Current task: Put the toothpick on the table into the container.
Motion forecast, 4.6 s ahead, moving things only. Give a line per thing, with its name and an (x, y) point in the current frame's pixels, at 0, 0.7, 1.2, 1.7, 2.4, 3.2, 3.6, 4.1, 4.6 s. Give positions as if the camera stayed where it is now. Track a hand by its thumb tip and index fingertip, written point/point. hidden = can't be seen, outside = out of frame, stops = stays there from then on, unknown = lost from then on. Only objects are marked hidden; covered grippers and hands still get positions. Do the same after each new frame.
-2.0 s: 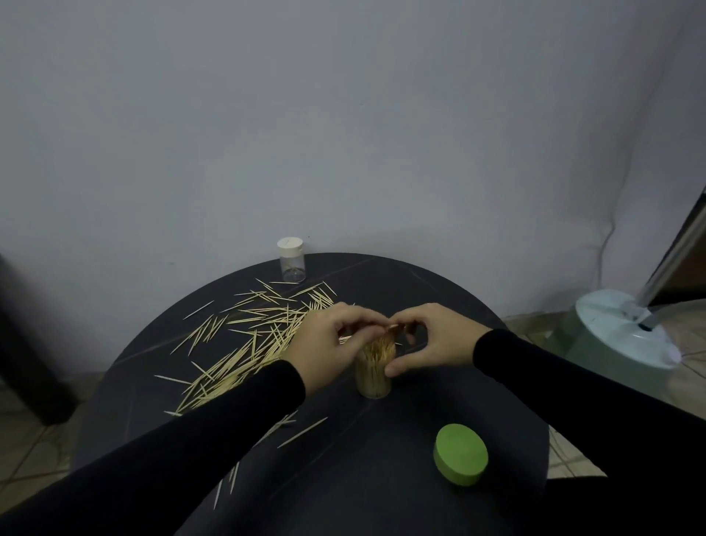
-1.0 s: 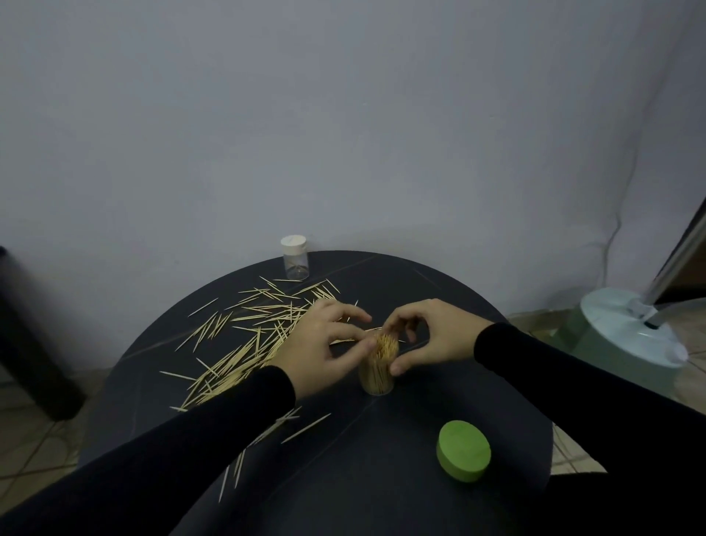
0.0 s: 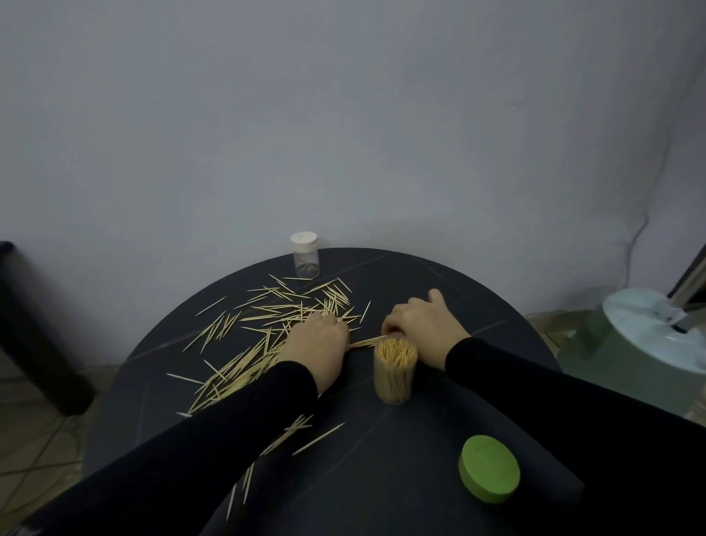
small bunch of toothpicks: hidden (363, 334) (376, 302) (387, 333) hidden hidden hidden hidden hidden
small bunch of toothpicks: hidden (393, 321) (404, 299) (399, 337) hidden hidden hidden hidden hidden
left hand: (351, 335)/(346, 329) (358, 328)/(359, 327) (375, 295)/(385, 294) (387, 339)/(392, 330) (396, 375)/(407, 336) (356, 390)/(354, 369) (327, 395)/(326, 395) (342, 347)/(339, 338) (345, 344)/(339, 343)
right hand: (384, 330)/(380, 326) (396, 320)/(396, 318) (401, 306)/(396, 297) (400, 341)/(389, 330) (401, 376)/(388, 346) (400, 354)/(390, 340) (387, 341)/(379, 331) (381, 333)/(370, 328) (379, 340)/(376, 336)

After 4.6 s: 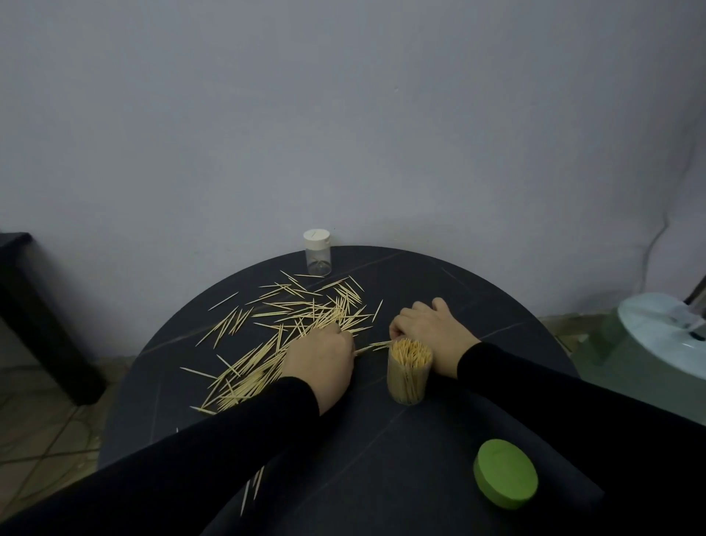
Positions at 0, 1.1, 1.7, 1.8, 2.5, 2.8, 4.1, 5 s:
small bunch of toothpicks: hidden (400, 312) (405, 338) hidden hidden hidden hidden hidden
small bunch of toothpicks: hidden (414, 319) (417, 340) hidden hidden hidden hidden hidden
left hand: (358, 343)/(352, 341) (399, 315)/(406, 311) (417, 346)/(418, 315) (431, 369)/(418, 306) (425, 339)/(427, 337) (401, 338)/(406, 327) (358, 346)/(358, 324) (333, 353)/(321, 329)
right hand: (391, 339)/(388, 335) (409, 316)/(397, 317) (441, 339)/(418, 324) (449, 361)/(415, 336) (418, 383)/(402, 350) (418, 382)/(399, 343) (422, 339)/(405, 309) (351, 340)/(336, 313)

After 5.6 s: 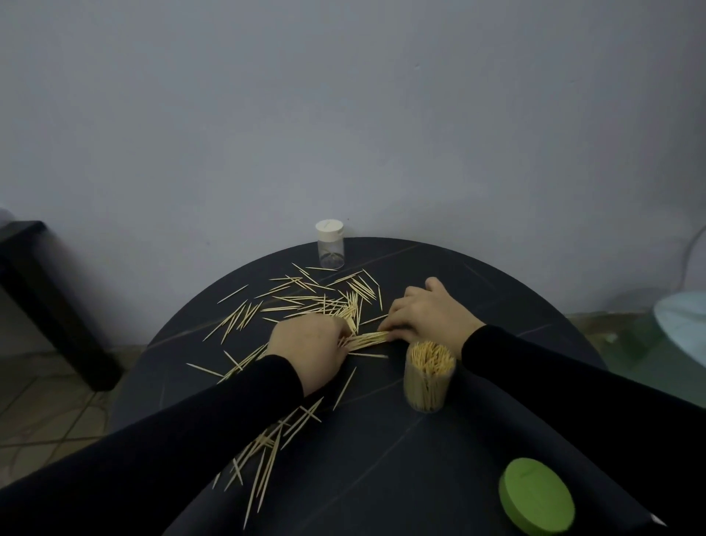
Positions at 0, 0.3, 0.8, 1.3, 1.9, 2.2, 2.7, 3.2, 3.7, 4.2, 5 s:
small bunch of toothpicks: hidden hidden hidden hidden (388, 293) (408, 305) (425, 334) hidden hidden hidden hidden
small bunch of toothpicks: hidden hidden hidden (417, 318) (421, 288) (432, 289) (437, 332) hidden hidden hidden hidden
left hand: (352, 336)/(351, 329) (360, 341)/(351, 337) (360, 335)/(352, 332) (363, 329)/(354, 328) (394, 298)/(395, 303) (412, 312)/(415, 309) (428, 332)/(439, 322) (437, 343)/(439, 309) (441, 381)/(443, 331) (472, 399)/(465, 336) (381, 352)/(379, 333)
right hand: (382, 330)/(370, 320) (392, 327)/(385, 320) (407, 322)/(400, 314) (422, 313)/(418, 311) (425, 293)/(421, 296) (431, 304)/(422, 303) (435, 349)/(429, 344) (439, 385)/(423, 341) (440, 380)/(423, 340) (439, 377)/(429, 346) (413, 341)/(385, 321)

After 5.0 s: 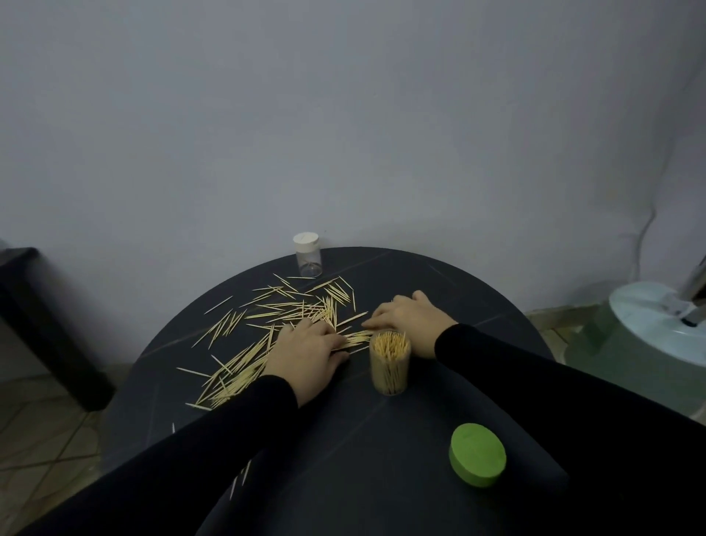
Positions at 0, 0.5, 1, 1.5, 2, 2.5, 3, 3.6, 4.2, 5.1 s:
small bunch of toothpicks: hidden hidden (352, 308) (354, 282) (371, 301) (382, 335) hidden hidden hidden hidden
small bunch of toothpicks: hidden hidden (392, 299) (399, 293) (394, 315) (392, 332) hidden hidden hidden hidden
left hand: (351, 346)/(351, 331) (348, 338)/(346, 335) (349, 311)/(351, 310) (353, 287)/(358, 280) (369, 305)/(375, 299) (379, 329)/(384, 314) (397, 363)/(399, 316) (406, 366)/(411, 329) (392, 376)/(390, 311) (349, 349)/(352, 321)
right hand: (381, 336)/(357, 320) (383, 328)/(375, 322) (391, 299)/(387, 297) (394, 297)/(388, 294) (386, 323)/(384, 323) (386, 339)/(383, 319) (391, 372)/(381, 328) (396, 364)/(386, 341) (392, 370)/(383, 332) (403, 336)/(374, 313)

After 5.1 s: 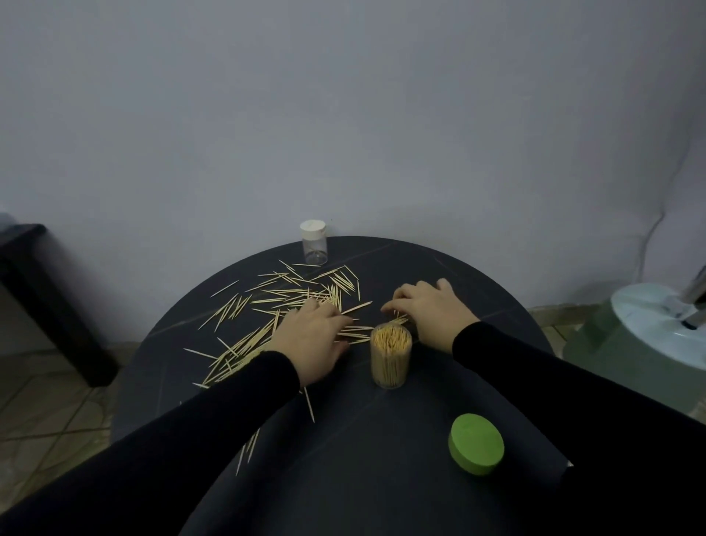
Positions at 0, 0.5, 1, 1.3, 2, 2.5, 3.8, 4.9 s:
small bunch of toothpicks: hidden hidden hidden (354, 283) (387, 323) hidden hidden hidden
small bunch of toothpicks: hidden hidden hidden (396, 287) (398, 324) hidden hidden hidden
left hand: (354, 337)/(357, 309) (356, 329)/(359, 325) (355, 322)/(353, 318) (351, 286)/(356, 285) (386, 333)/(387, 320) (400, 339)/(419, 311) (379, 348)/(387, 314) (394, 382)/(399, 323)
right hand: (407, 327)/(378, 303) (387, 323)/(382, 317) (393, 325)/(392, 324) (399, 291)/(392, 292) (393, 336)/(390, 322) (392, 349)/(380, 321) (387, 355)/(376, 321) (388, 357)/(377, 322)

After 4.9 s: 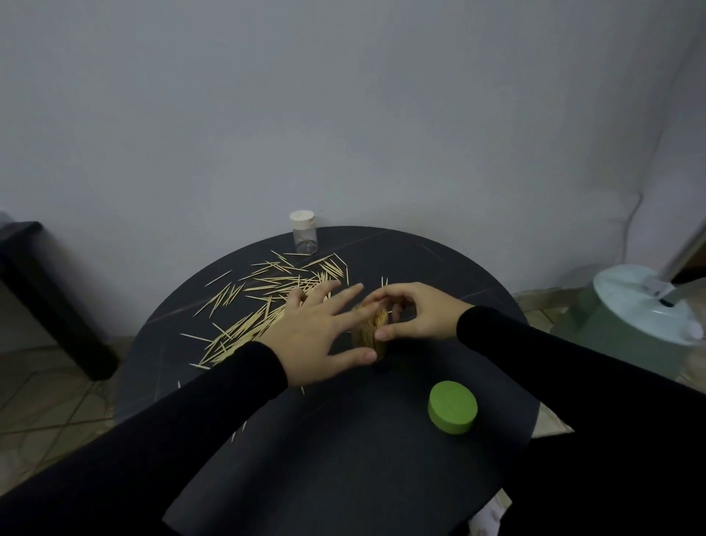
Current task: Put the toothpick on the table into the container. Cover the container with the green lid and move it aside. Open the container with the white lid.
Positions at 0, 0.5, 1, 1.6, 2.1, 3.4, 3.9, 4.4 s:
clear container full of toothpicks: (371, 333) (368, 332) (370, 338) (369, 339) (370, 336) (339, 231) stops
green lid: (452, 407) (455, 406) (368, 304) (369, 310) (369, 308) (338, 211) stops
empty clear container: (304, 240) (304, 240) (304, 240) (304, 240) (304, 240) (316, 223) (344, 286) (342, 332)
white lid: (302, 218) (302, 218) (302, 218) (302, 218) (302, 218) (317, 202) (354, 262) (388, 320)
left hand: (376, 353)/(381, 301) (448, 426)/(461, 387) (375, 318)/(373, 290) (375, 328)/(371, 294) (378, 336)/(372, 287) (323, 220)/(318, 194) (362, 298)/(355, 266) (358, 340)/(342, 307)
right hand: (372, 333)/(362, 302) (377, 343)/(361, 309) (373, 344)/(363, 319) (372, 345)/(363, 319) (368, 340)/(359, 312) (332, 207)/(350, 182) (333, 271)/(335, 252) (374, 342)/(367, 313)

